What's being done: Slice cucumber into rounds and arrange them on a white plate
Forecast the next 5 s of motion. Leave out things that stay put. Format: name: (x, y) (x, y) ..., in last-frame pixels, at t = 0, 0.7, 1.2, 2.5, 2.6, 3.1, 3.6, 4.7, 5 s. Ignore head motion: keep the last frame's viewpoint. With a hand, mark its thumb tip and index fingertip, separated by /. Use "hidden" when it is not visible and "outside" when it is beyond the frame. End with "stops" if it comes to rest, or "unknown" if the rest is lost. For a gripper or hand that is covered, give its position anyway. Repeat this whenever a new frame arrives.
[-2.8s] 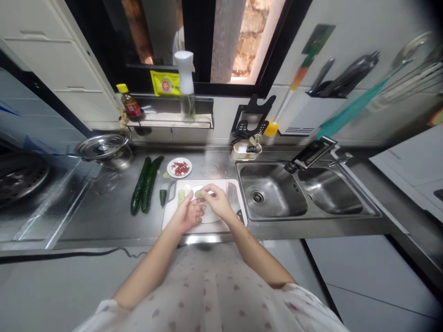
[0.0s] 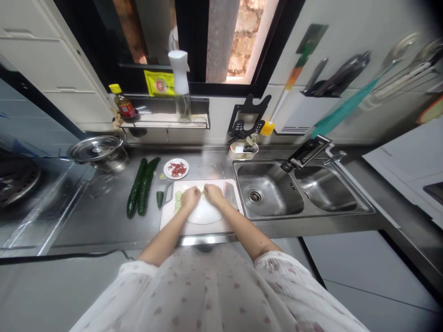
right hand: (207, 190)/(205, 190) (207, 190)/(205, 189) (207, 190)/(206, 189) (205, 194)/(206, 194) (205, 194)/(206, 194) (205, 195)/(206, 195) (207, 196)/(208, 195) (208, 195)/(207, 193) (208, 202)/(207, 199)

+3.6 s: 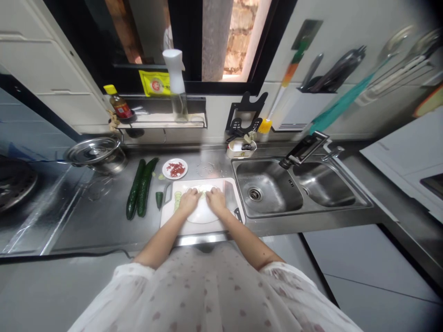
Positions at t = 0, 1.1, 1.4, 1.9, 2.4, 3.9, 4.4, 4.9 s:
thin cucumber slice: hidden hidden hidden (177, 205) (177, 211) (194, 200) (198, 195) (199, 194)
left hand: (198, 197)/(201, 196) (198, 197)/(201, 196) (194, 198)/(198, 194) (176, 208)/(179, 204) (174, 213)/(172, 211) (194, 201)/(192, 199) (196, 193)/(198, 193) (199, 196)/(197, 188)
right hand: (206, 195)/(207, 194) (207, 194)/(206, 193) (208, 201)/(206, 198) (210, 209)/(208, 208) (211, 209)/(208, 210) (197, 200)/(195, 200) (202, 194)/(201, 196) (202, 196)/(200, 199)

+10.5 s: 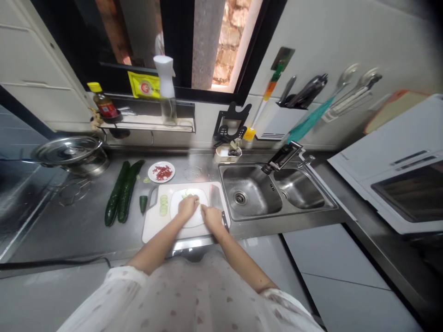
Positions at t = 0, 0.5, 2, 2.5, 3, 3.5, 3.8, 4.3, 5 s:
thin cucumber slice: (163, 212) (163, 212) (163, 212) (164, 210) (176, 206) (182, 203) (181, 206) (181, 202) (180, 202)
left hand: (197, 202)/(198, 200) (197, 202)/(198, 200) (164, 212)/(160, 212) (164, 209)/(162, 211) (175, 206)/(172, 205) (174, 202)/(176, 203) (180, 201)/(184, 202) (183, 206)/(180, 197) (184, 204)/(179, 194)
right hand: (203, 209)/(203, 210) (202, 208)/(203, 208) (200, 217)/(199, 219) (199, 217)/(198, 218) (187, 204)/(185, 199) (185, 199)/(184, 203) (184, 201)/(184, 204) (185, 203)/(186, 206) (186, 202)/(187, 206)

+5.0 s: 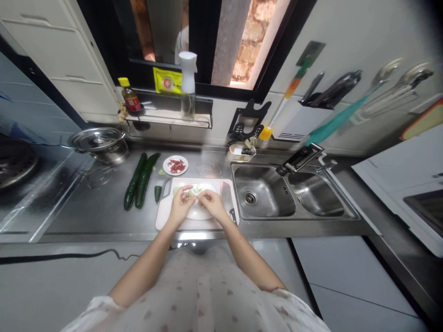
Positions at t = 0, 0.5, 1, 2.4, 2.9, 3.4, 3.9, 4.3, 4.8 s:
thin cucumber slice: (193, 195) (196, 195) (205, 192) (211, 197) stops
left hand: (197, 197)/(193, 187) (199, 198)/(195, 191) (203, 195)/(200, 192) (206, 197)/(205, 199) (206, 204)/(212, 199) stops
right hand: (199, 196)/(199, 199) (201, 196)/(201, 198) (209, 191)/(208, 193) (213, 196)/(213, 197) (213, 196)/(213, 196) (217, 195)/(219, 195) (217, 197)/(220, 199) stops

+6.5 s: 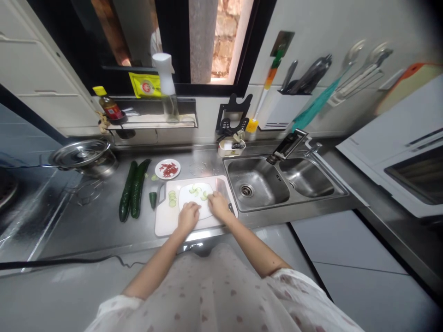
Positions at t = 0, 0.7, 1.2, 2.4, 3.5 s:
thin cucumber slice: (172, 204) (172, 203) (171, 201) (188, 197) (191, 192)
left hand: (196, 211)/(201, 207) (170, 206)/(167, 202) (172, 204)/(170, 203) (186, 196)/(184, 194) (192, 196)/(187, 185)
right hand: (210, 201)/(209, 200) (207, 206)/(205, 206) (209, 210)/(207, 210) (193, 195)/(191, 198) (196, 196)/(195, 198)

